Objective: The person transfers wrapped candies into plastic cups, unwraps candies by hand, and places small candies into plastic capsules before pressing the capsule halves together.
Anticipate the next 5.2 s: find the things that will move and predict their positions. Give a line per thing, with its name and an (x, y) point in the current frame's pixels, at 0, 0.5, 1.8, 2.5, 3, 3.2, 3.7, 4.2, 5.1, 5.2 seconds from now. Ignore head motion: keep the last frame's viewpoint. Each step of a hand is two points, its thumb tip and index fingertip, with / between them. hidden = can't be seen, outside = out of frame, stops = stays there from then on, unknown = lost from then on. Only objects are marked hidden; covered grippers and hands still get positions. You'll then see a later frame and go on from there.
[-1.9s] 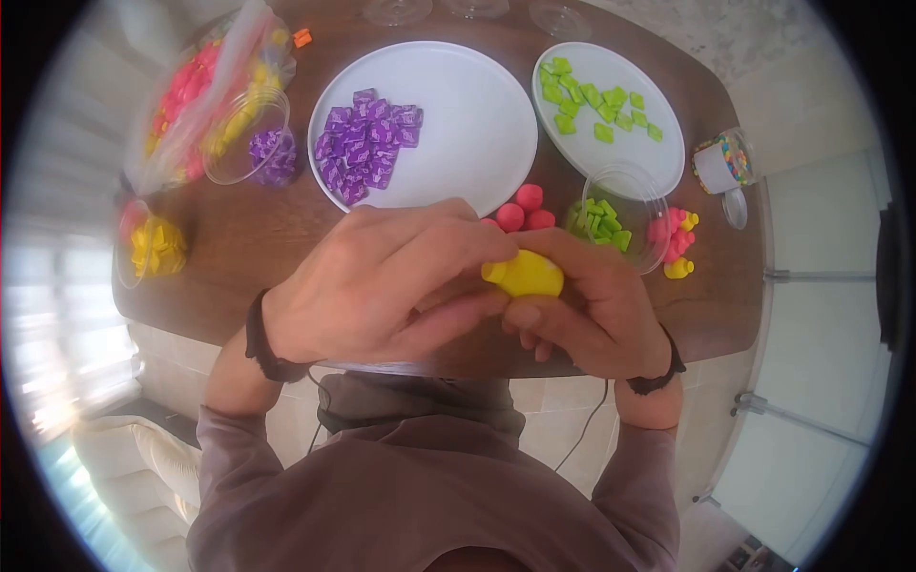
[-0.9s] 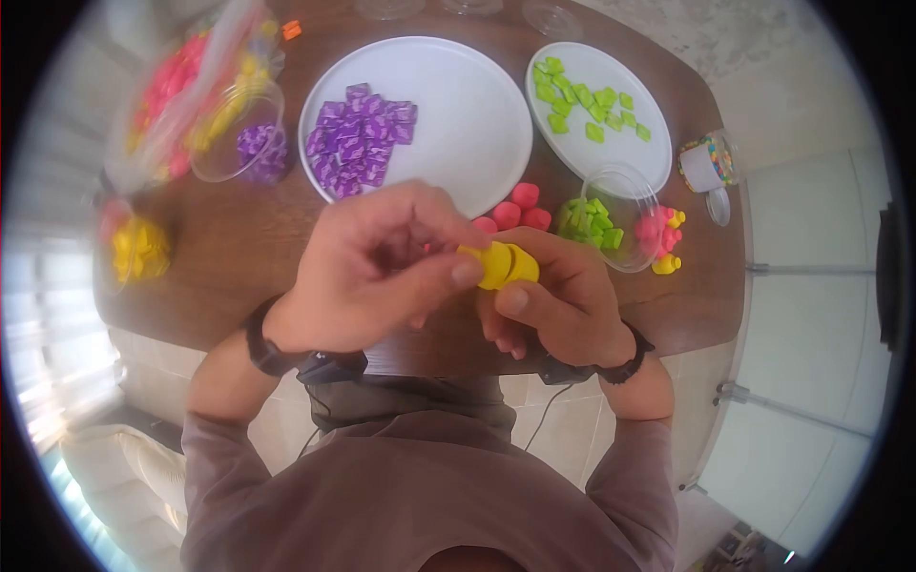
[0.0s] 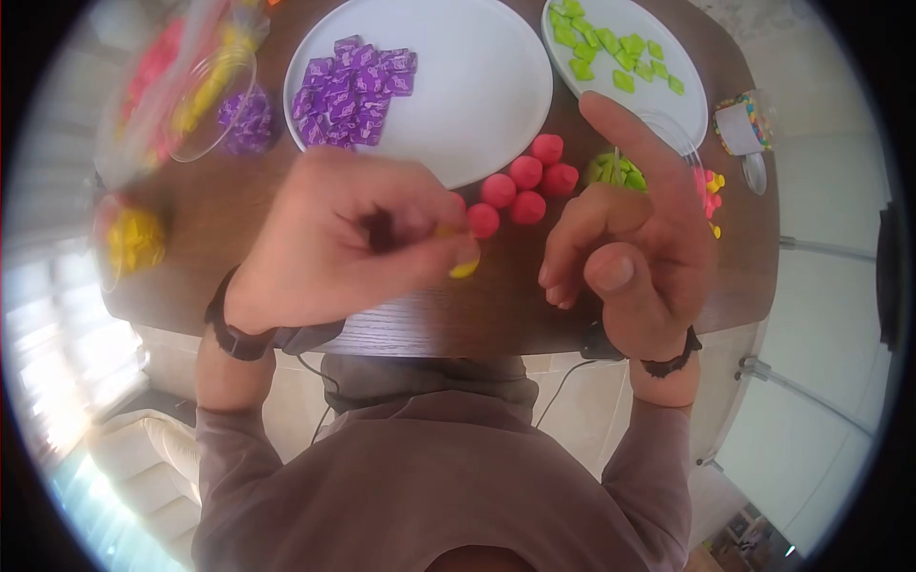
yellow plastic capsule: (716, 230) hidden (643, 318) (675, 307) (798, 153) (795, 159) (643, 329) (629, 334) (630, 306) (616, 302)
left hand: (438, 222)/(438, 206) (466, 272)/(444, 257) (634, 345)/(639, 301) (639, 310)/(628, 313) (641, 335)/(635, 325) (643, 336)/(634, 325) (637, 325)/(644, 310) (623, 349)/(618, 328) (578, 432)/(580, 414) (531, 449)/(534, 438)
right hand: (579, 269)/(581, 105) (828, 309)/(736, 87) (629, 327)/(659, 293) (661, 311)/(693, 285) (791, 152)/(805, 135) (785, 159)/(799, 138) (628, 346)/(662, 291) (615, 344)/(656, 298) (611, 318)/(636, 289) (594, 314)/(618, 284)

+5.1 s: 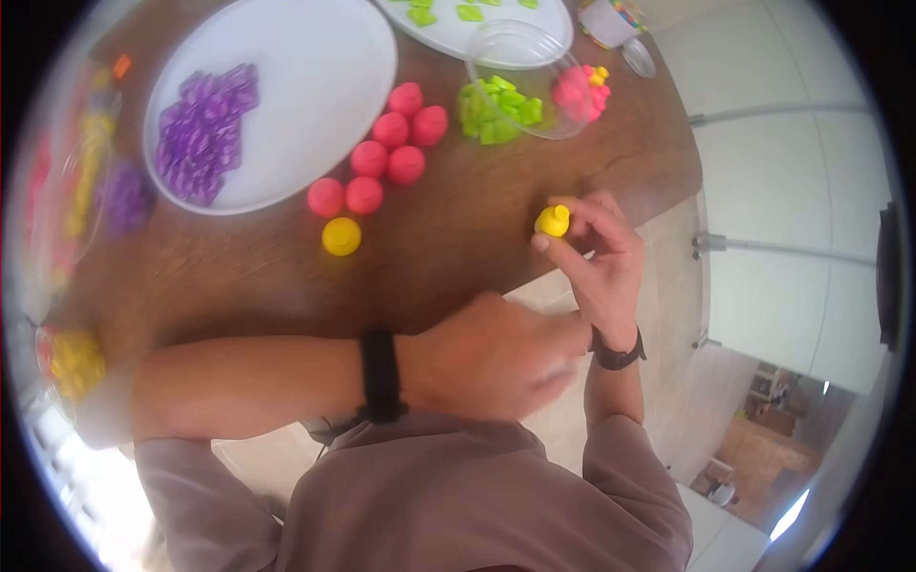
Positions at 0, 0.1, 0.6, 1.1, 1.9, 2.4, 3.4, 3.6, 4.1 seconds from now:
yellow plastic capsule: (552, 222) (536, 223) (392, 198) stops
pink plastic capsule: hidden hidden hidden hidden (559, 176) (551, 217) (568, 222) (570, 218) (645, 153)
left hand: (556, 368)/(548, 349) (519, 403)/(516, 391) (472, 392)/(463, 385) (460, 386)/(460, 378) (482, 398)/(493, 382) (556, 251)/(544, 208) (541, 197)/(544, 205) (545, 201)/(547, 202) (536, 211)/(539, 208)
right hand: (539, 242)/(553, 203) (520, 245)/(532, 205) (452, 269)/(442, 200) (544, 209)/(546, 181) (545, 190)/(559, 166) (536, 232)/(548, 195) (541, 245)/(567, 194) (547, 243)/(572, 188) (656, 163)/(641, 146)

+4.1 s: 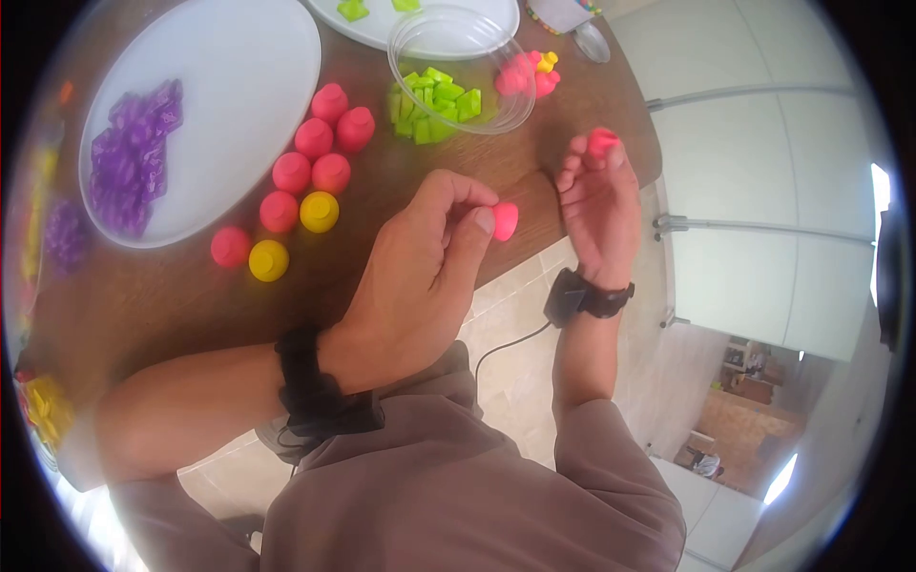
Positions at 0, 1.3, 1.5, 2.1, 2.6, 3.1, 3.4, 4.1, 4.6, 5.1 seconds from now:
pink plastic capsule: (603, 143) (522, 232) (522, 232) (651, 35) (587, 219) (540, 232) (534, 252) (537, 264) (533, 258) (462, 227)
left hand: (480, 215)/(485, 211) (495, 226)/(494, 218) (496, 226)/(495, 218) (497, 228)/(500, 219) (515, 227)/(519, 221) (514, 236)/(511, 231) (510, 254)/(511, 246) (496, 266)/(500, 268) (505, 260)/(500, 250) (489, 404)/(482, 390)
right hand: (615, 152)/(598, 135) outside outside (671, 34)/(642, 25) (593, 242)/(571, 187) (544, 257)/(543, 209) (539, 266)/(537, 223) (553, 242)/(536, 273) (549, 253)/(527, 251) (475, 252)/(470, 211)

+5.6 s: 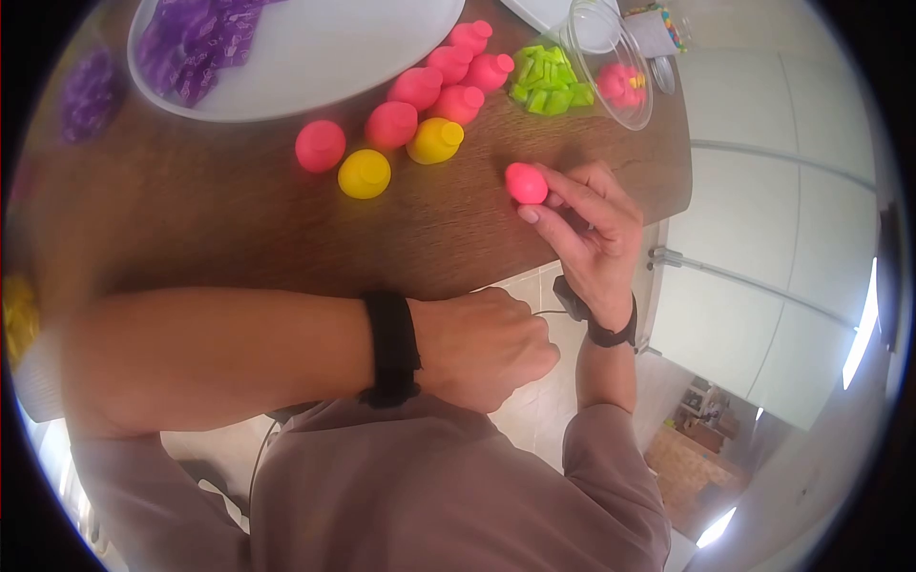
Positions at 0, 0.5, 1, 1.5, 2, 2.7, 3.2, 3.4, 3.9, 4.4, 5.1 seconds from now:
pink plastic capsule: (525, 183) (516, 168) (493, 116) (501, 102) stops
pink plastic capsule: hidden hidden hidden hidden (626, 115) (567, 197) (586, 239) (591, 219) (592, 214) (594, 208) (693, 115)
left hand: (499, 369)/(495, 359) (491, 370)/(487, 359) (490, 371)/(487, 361) (490, 372)/(490, 361) (493, 368)/(494, 358) (582, 309)/(595, 294) (582, 251)/(583, 219) (586, 235)/(581, 214) (573, 219)/(572, 208) (586, 201)/(579, 190) (581, 236)/(575, 228)
right hand: (520, 214)/(532, 172) (518, 203)/(529, 179) (487, 195)/(490, 155) (569, 173)/(577, 152) (606, 130)/(645, 106) (541, 212)/(575, 185) (553, 246)/(571, 215) (551, 236)/(573, 207) (551, 240)/(571, 202) (572, 225)/(602, 183) (685, 119)/(691, 105)

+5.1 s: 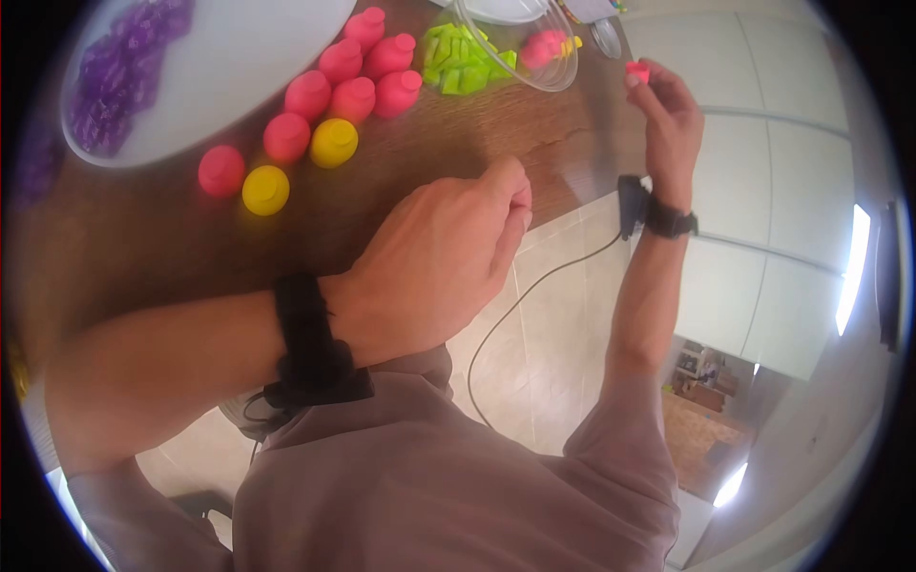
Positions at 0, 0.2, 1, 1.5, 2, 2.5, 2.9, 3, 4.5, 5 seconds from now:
pink plastic capsule: (637, 71) (657, 31) (586, 167) (536, 197) (530, 220) (401, 146) (386, 135) stops
left hand: (517, 217)/(509, 209) (511, 221)/(504, 213) (520, 188)/(515, 183) (518, 178)/(516, 178) (532, 236)/(526, 218) (481, 387)/(475, 379) (434, 486)/(432, 471) (434, 500)/(429, 487) unknown
right hand: (631, 78)/(637, 63) (653, 29)/(658, 22) (585, 180)/(597, 149) (524, 218)/(558, 208) (514, 240)/(516, 193) (424, 202)/(420, 123) (470, 203)/(469, 141) (488, 192)/(491, 139) unknown

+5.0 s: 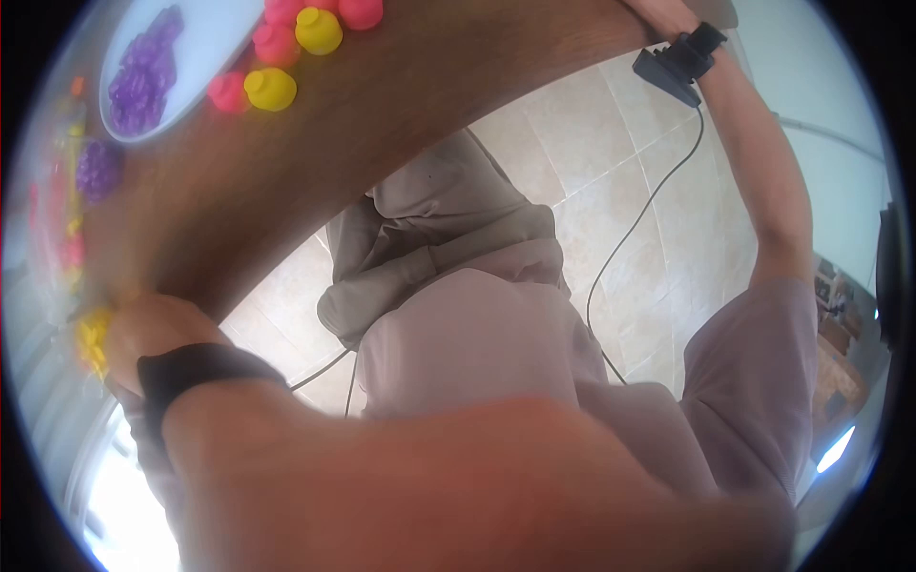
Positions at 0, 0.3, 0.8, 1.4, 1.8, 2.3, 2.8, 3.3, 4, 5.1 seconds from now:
yellow plastic capsule: hidden outside (543, 53) outside hidden outside (519, 56) (481, 3) outside outside
left hand: (544, 539)/(502, 524) (609, 393)/(562, 365) (535, 21)/(522, 31) (492, 24)/(511, 52) (492, 32)/(503, 57) (480, 15)/(490, 38) (494, 43)/(481, 49) (552, 221)/(526, 197) (530, 244)/(507, 232) (525, 241)/(509, 229)
right hand: outside outside (543, 90)/outside outside unknown

